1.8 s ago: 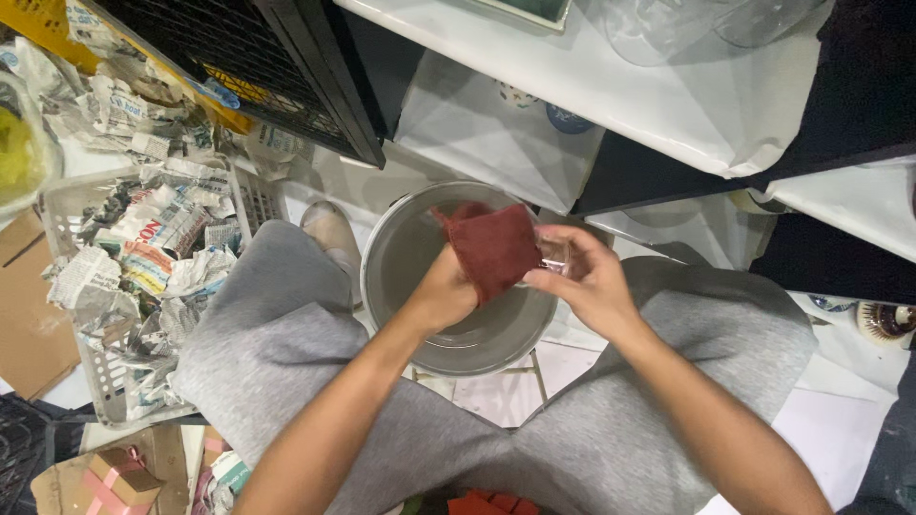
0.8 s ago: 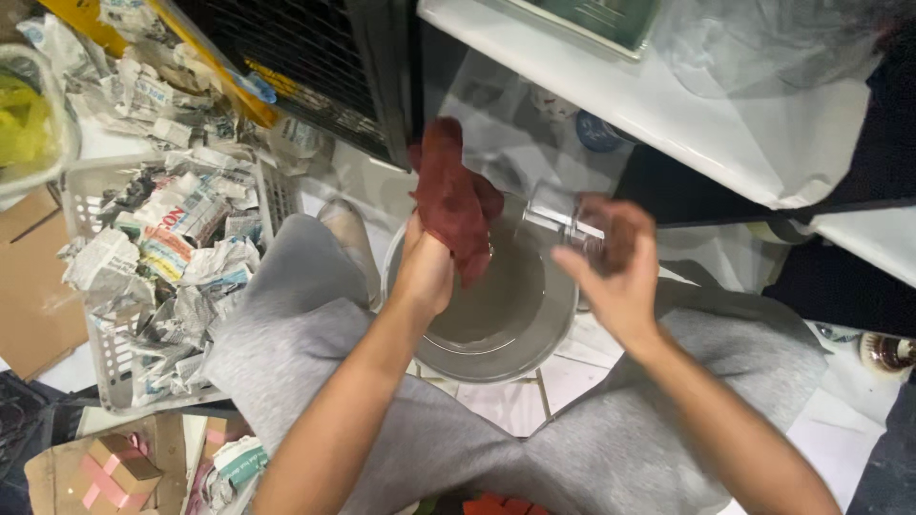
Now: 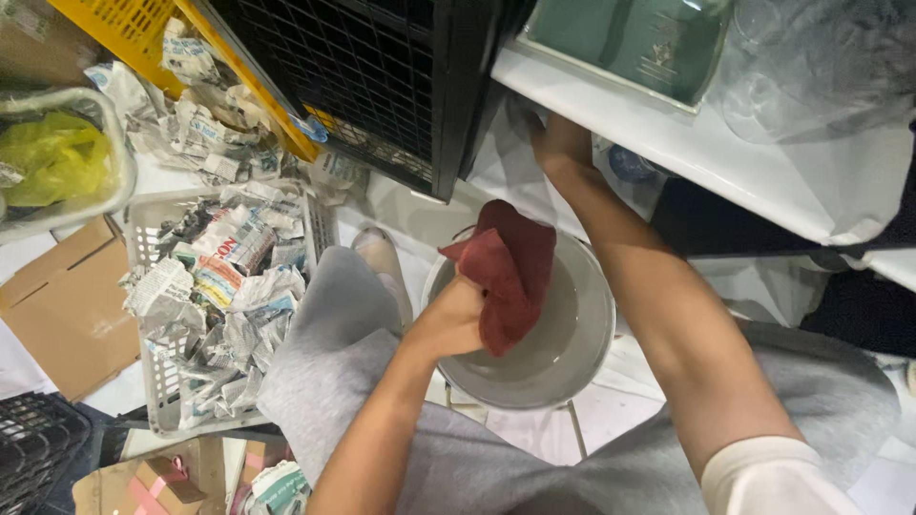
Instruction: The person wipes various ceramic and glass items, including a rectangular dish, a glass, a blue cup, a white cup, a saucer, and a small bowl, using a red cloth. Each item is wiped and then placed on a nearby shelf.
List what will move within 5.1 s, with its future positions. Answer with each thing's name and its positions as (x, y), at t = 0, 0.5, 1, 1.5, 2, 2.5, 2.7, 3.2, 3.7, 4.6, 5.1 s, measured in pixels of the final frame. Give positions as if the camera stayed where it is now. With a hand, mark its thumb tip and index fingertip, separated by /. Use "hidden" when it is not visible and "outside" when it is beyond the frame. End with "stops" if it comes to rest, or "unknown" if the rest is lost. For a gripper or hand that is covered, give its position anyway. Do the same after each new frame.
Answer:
red cloth: (507, 272) (500, 302) (556, 316) (572, 317) (569, 326) (525, 288) (517, 292) (523, 292) (537, 287) (539, 312) (548, 306)
small white ceramic bowl: hidden hidden (771, 257) (799, 268) (686, 351) (583, 300) (575, 298) (589, 299) (599, 297) (601, 305) (607, 313)
left hand: (512, 321)/(509, 265) (513, 302)/(513, 266) (600, 334)/(608, 303) (629, 328)/(641, 302) (569, 339)/(574, 329) (540, 278)/(546, 265) (534, 283)/(539, 268) (527, 278)/(546, 273) (553, 279)/(553, 267) (563, 306)/(564, 285) (569, 307)/(575, 299)
right hand: (522, 116)/(547, 96) (644, 302)/(640, 292) (827, 251)/(798, 243) (826, 272)/(811, 263) (718, 379)/(719, 323) (598, 329)/(612, 264) (598, 321)/(598, 260) (631, 283)/(616, 252) (604, 330)/(628, 250) (582, 378)/(623, 263) (588, 379)/(618, 266)

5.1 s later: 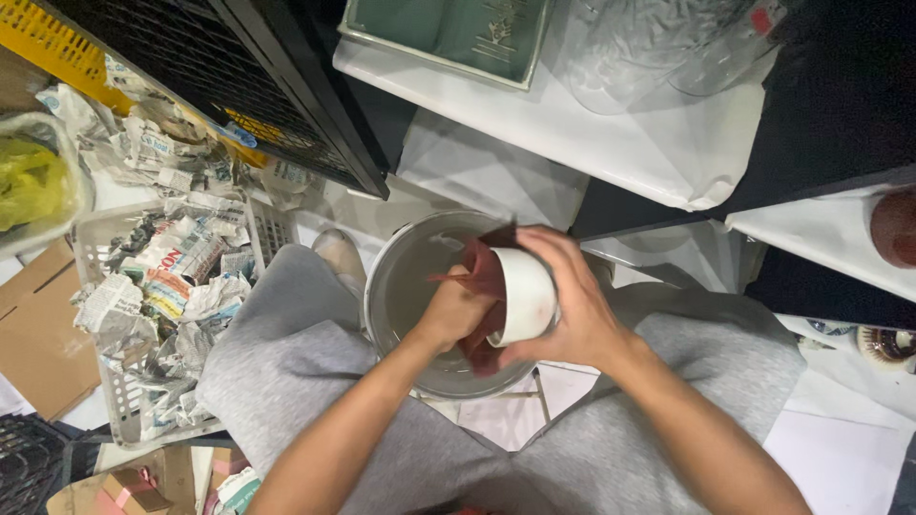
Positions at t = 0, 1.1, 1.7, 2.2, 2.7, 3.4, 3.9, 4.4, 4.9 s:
red cloth: (482, 293) (481, 295) (492, 297) (488, 383) (451, 382) (478, 322) (538, 367) (552, 388) (554, 390)
small white ceramic bowl: (521, 296) (518, 304) (546, 239) (451, 166) (432, 146) (443, 158) stops
left hand: (501, 293)/(509, 284) (491, 294)/(498, 285) (500, 293)/(508, 265) (483, 413)/(523, 378) (442, 401)/(497, 359) (482, 304)/(520, 291) (525, 337)/(582, 349) (553, 336)/(616, 386) (546, 344)/(611, 369)
right hand: (502, 362)/(517, 248) (503, 369)/(511, 247) (596, 250)/(542, 215) (437, 201)/(483, 121) (416, 179)/(456, 118) (557, 315)/(555, 299) (671, 366)/(671, 365) (863, 298)/outside (886, 246)/outside

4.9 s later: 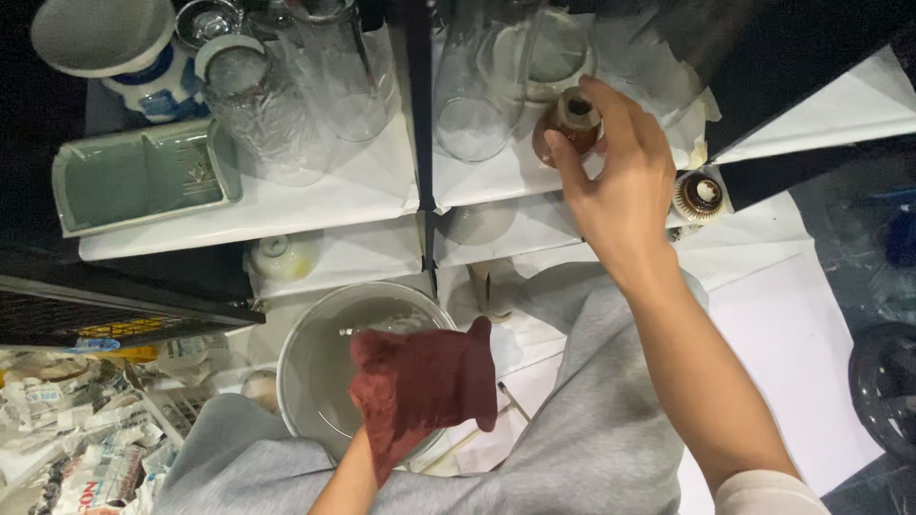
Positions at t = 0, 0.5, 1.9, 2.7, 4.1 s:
red cloth: (422, 383) (421, 381) (465, 360) (498, 366) (485, 392)
left hand: (387, 353)/(468, 337) (393, 360)/(461, 340) (461, 317)/(485, 303) (526, 335)/(541, 318) (483, 363)/(476, 329)
right hand: (548, 138)/(588, 83) (592, 233)/(596, 225) (693, 202)/(720, 180) (714, 41)/outside (541, 372)/(541, 303)

